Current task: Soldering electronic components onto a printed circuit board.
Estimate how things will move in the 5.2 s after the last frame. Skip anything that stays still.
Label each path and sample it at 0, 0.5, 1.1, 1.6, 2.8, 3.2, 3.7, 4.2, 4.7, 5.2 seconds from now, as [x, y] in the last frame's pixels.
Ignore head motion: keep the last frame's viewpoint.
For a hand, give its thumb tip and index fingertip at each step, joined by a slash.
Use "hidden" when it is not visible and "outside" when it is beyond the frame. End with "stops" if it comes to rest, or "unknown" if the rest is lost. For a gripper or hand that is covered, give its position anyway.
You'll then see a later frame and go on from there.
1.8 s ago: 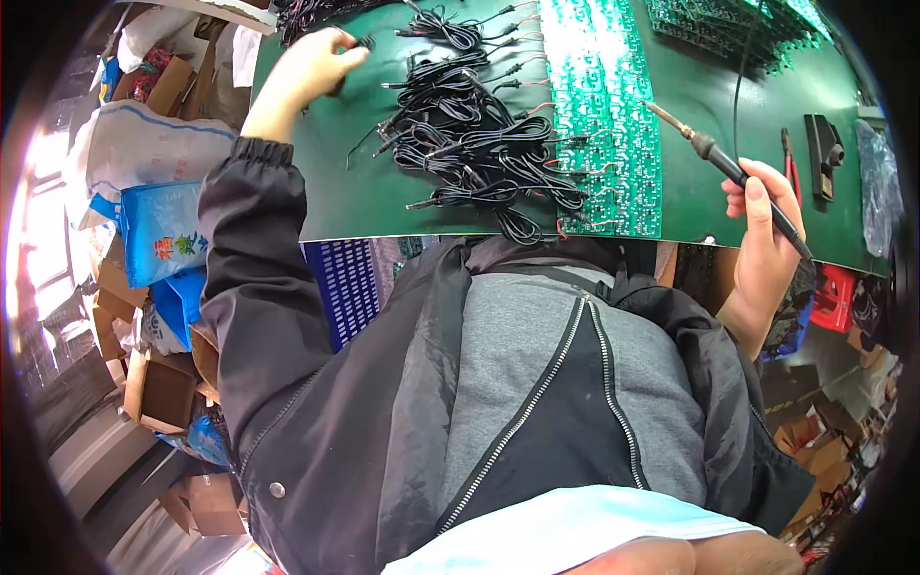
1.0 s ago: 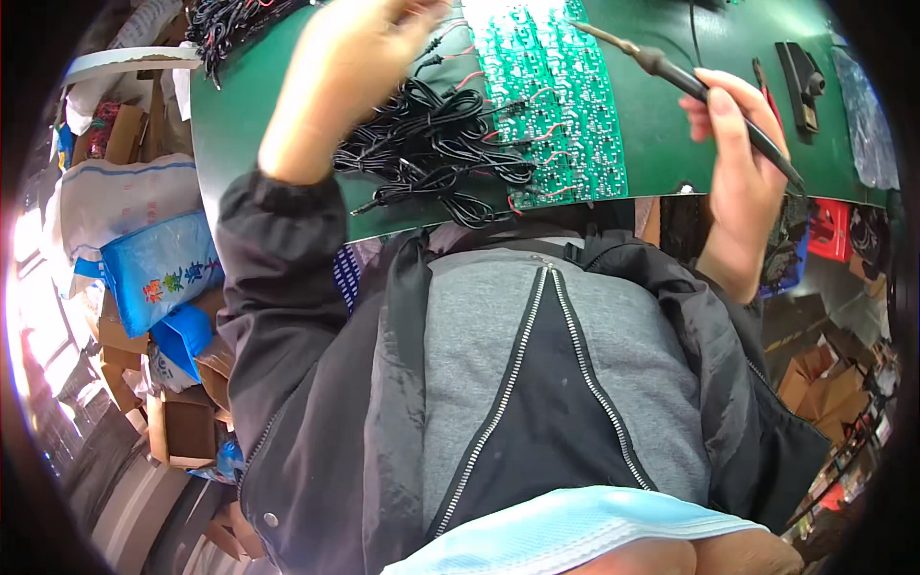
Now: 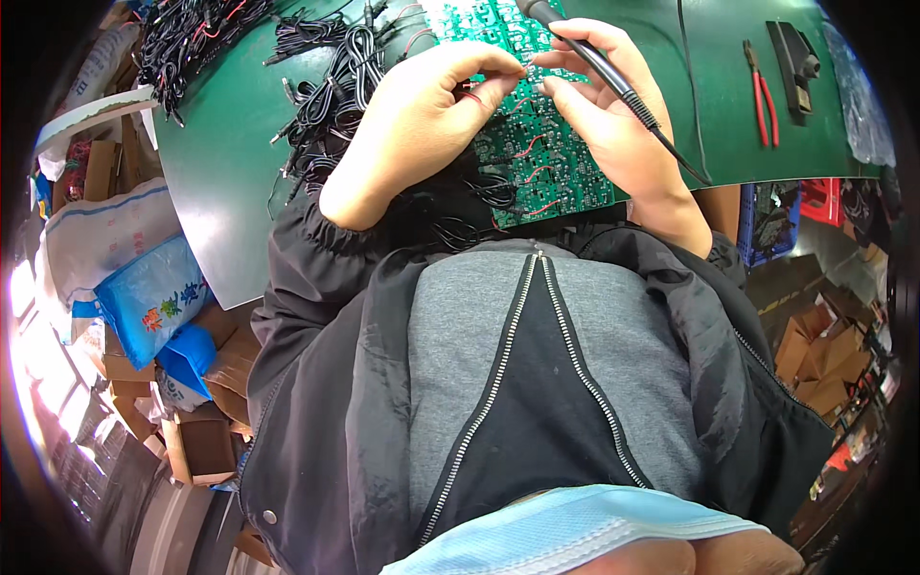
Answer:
black soldering iron: [586, 52] [559, 66] [663, 137] [657, 132] [651, 142] [672, 123] outside outside outside [658, 126]
coiled black cable: [453, 108] [474, 112] [478, 103] [482, 104] [481, 105] hidden hidden hidden hidden [478, 94]
left hand: [508, 86]/[515, 69] [522, 100]/[515, 83] [520, 84]/[505, 79] [517, 84]/[502, 82] [516, 86]/[500, 85] [513, 84]/[499, 79] [527, 79]/[518, 74] [513, 73]/[509, 64] [514, 76]/[505, 68] [513, 76]/[497, 74]
right hand: [551, 86]/[554, 27] [551, 107]/[538, 54] [670, 143]/[661, 115] [654, 132]/[646, 108] [646, 142]/[639, 118] [674, 125]/[664, 92] outside outside outside [664, 130]/[652, 106]

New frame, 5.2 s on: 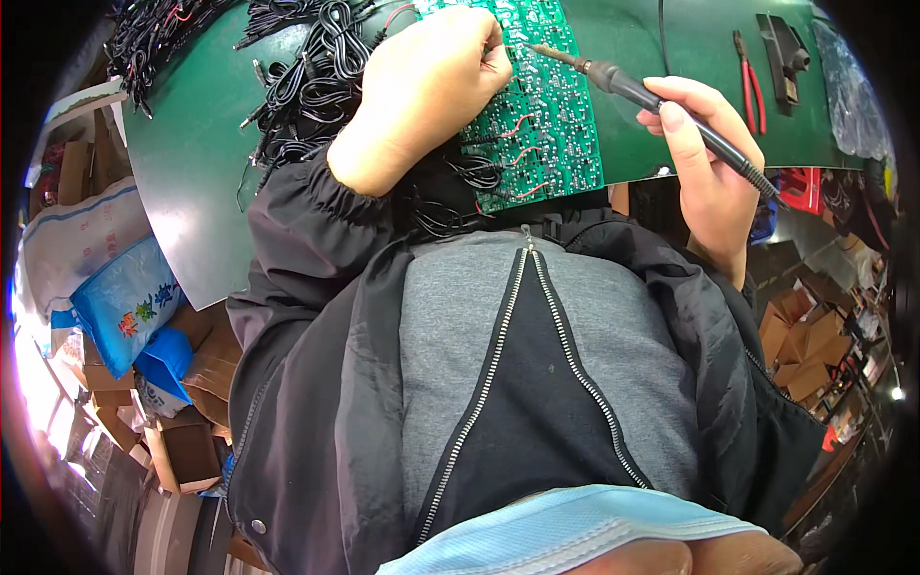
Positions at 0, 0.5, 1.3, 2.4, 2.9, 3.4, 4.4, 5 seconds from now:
black soldering iron: [657, 105] [656, 109] [683, 104] hidden [667, 57] [642, 66] [641, 62] [627, 67]
coiled black cable: hidden hidden hidden [413, 33] [429, 29] [442, 25] [440, 29] hidden
left hand: [502, 50]/[484, 48] [500, 49]/[482, 50] [479, 41]/[460, 35] [466, 22]/[457, 23] [481, 10]/outside [476, 15]/[459, 10] [479, 19]/[464, 16] [474, 26]/[459, 25]
right hand: [664, 110]/[651, 85] [650, 106]/[638, 79] [688, 102]/[670, 73] unknown

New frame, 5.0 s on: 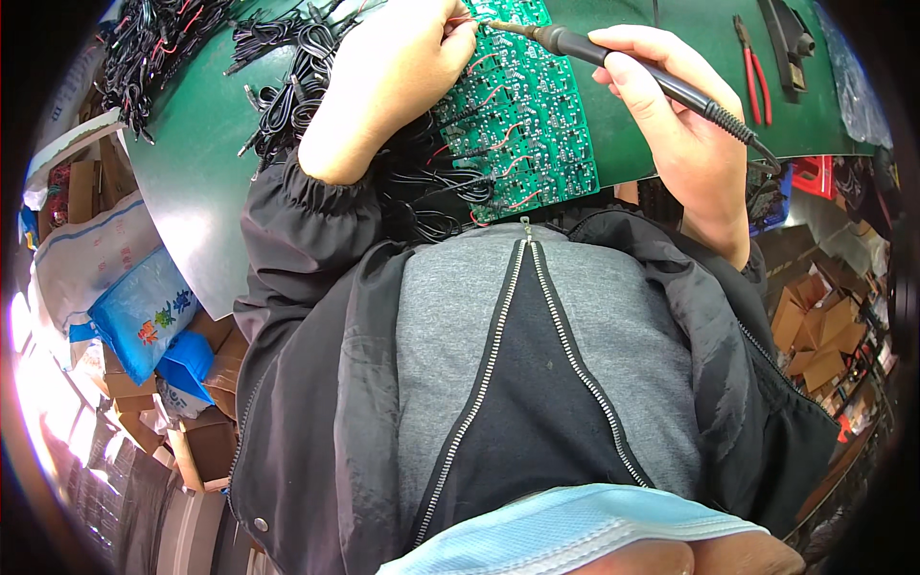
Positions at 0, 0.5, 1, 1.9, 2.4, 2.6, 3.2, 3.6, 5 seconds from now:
black soldering iron: [627, 65] [642, 61] [655, 73] [636, 83] [631, 86] [645, 76] [643, 54] [660, 51] [638, 46]
coiled black cable: hidden hidden [419, 35] [439, 42] [409, 60] [397, 68] [367, 91] stops
coiled black cable: hidden hidden hidden hidden hidden hidden hidden [402, 6] [433, 21]
right hand: [618, 65]/[602, 35] [636, 61]/[620, 32] [647, 70]/[630, 42] [628, 81]/[612, 54] [618, 84]/[602, 56] [639, 73]/[624, 46] [640, 54]/[623, 27] [655, 49]/[638, 21] [626, 46]/[607, 18]

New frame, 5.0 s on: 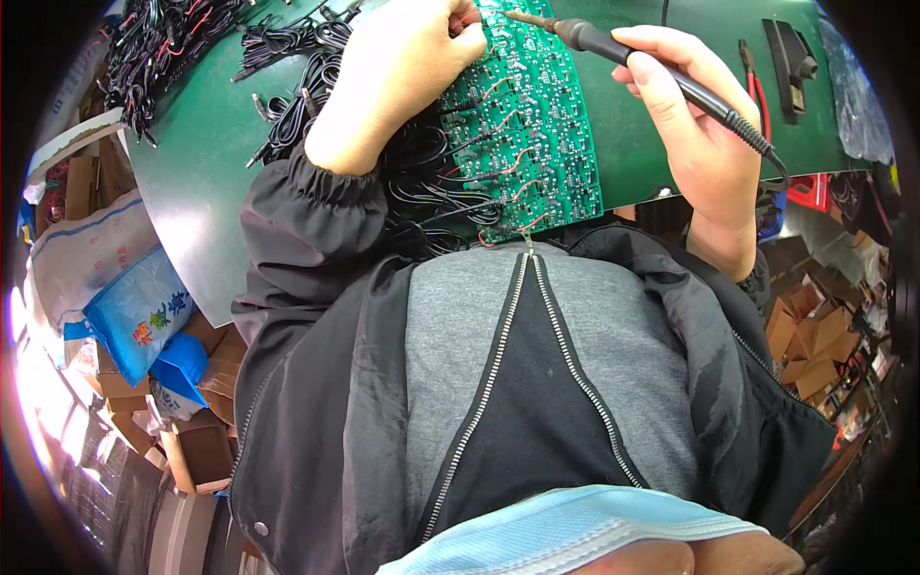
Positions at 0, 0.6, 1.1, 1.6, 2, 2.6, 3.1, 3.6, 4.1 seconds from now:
black soldering iron: [647, 66] outside outside outside [650, 54] [640, 42] [661, 31] [695, 41] [688, 42]
coiled black cable: [446, 32] [447, 28] hidden hidden hidden hidden hidden [332, 56] [332, 56]
left hand: [475, 27]/[458, 21] [485, 16]/[473, 15] [482, 0]/outside [479, 6]/[460, 1] [473, 3]/outside [471, 4]/outside [473, 0]/outside outside [205, 63]/[191, 45]
right hand: [636, 66]/[618, 37] outside outside outside [653, 55]/[634, 26] [646, 42]/[626, 18] [668, 33]/[649, 9] [713, 49]/[696, 19] [723, 63]/[703, 33]

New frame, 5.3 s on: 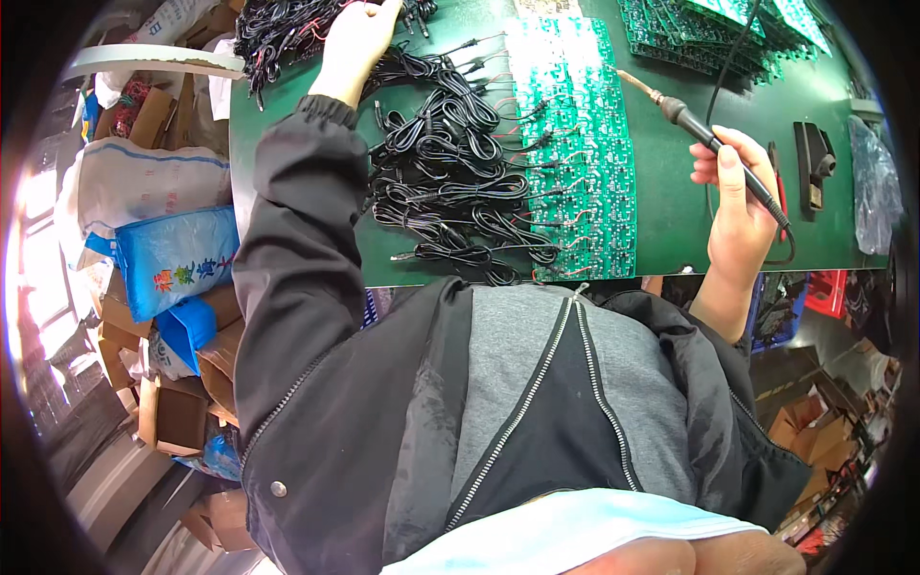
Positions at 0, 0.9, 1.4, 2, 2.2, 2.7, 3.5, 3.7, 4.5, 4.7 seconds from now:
black soldering iron: [710, 139] [715, 153] [703, 151] [705, 144] [696, 140] [702, 127] [665, 115] [666, 112] [693, 87] [677, 54]
coiled black cable: [395, 14] [399, 42] [396, 36] [456, 69] [498, 91] hidden hidden hidden hidden hidden
left hand: [391, 1]/[376, 25] [420, 24]/[413, 28] [413, 17]/[405, 24] [494, 46]/[476, 45] [536, 88]/[529, 84] [520, 42]/[519, 41] [562, 66]/[547, 61] [564, 65]/[548, 59] [564, 63]/[550, 50] [571, 62]/[562, 39]
right hand: [726, 150]/[718, 130] [727, 161]/[717, 139] [718, 162]/[708, 141] [712, 149]/[703, 127] [703, 142]/[695, 122] [713, 133]/[702, 113] [673, 122]/[665, 101] [672, 118]/[664, 98] [694, 92]/[684, 72] [664, 56]/[659, 40]

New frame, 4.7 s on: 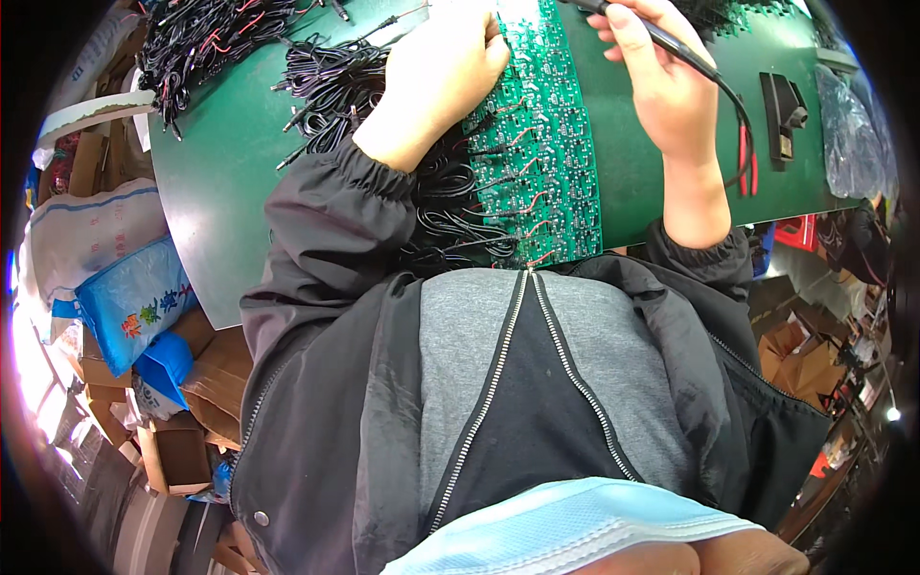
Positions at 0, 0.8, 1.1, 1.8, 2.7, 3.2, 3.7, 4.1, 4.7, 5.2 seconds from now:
black soldering iron: [630, 19] [600, 1] [632, 39] [634, 88] [681, 80] [681, 86] [683, 89] [696, 109] [607, 88] [494, 129]
small green circuit board with black cable: hidden hidden hidden hidden hidden hidden [202, 194] [214, 175] [341, 155] [442, 189]
right hand: [614, 21]/[608, 4] [588, 4]/outside [639, 42]/[624, 20] [648, 90]/[630, 71] [696, 88]/[677, 62] [702, 95]/[683, 69] [720, 110]/[700, 84] [729, 132]/[713, 106] [602, 147]/[611, 97] [467, 186]/[467, 131]

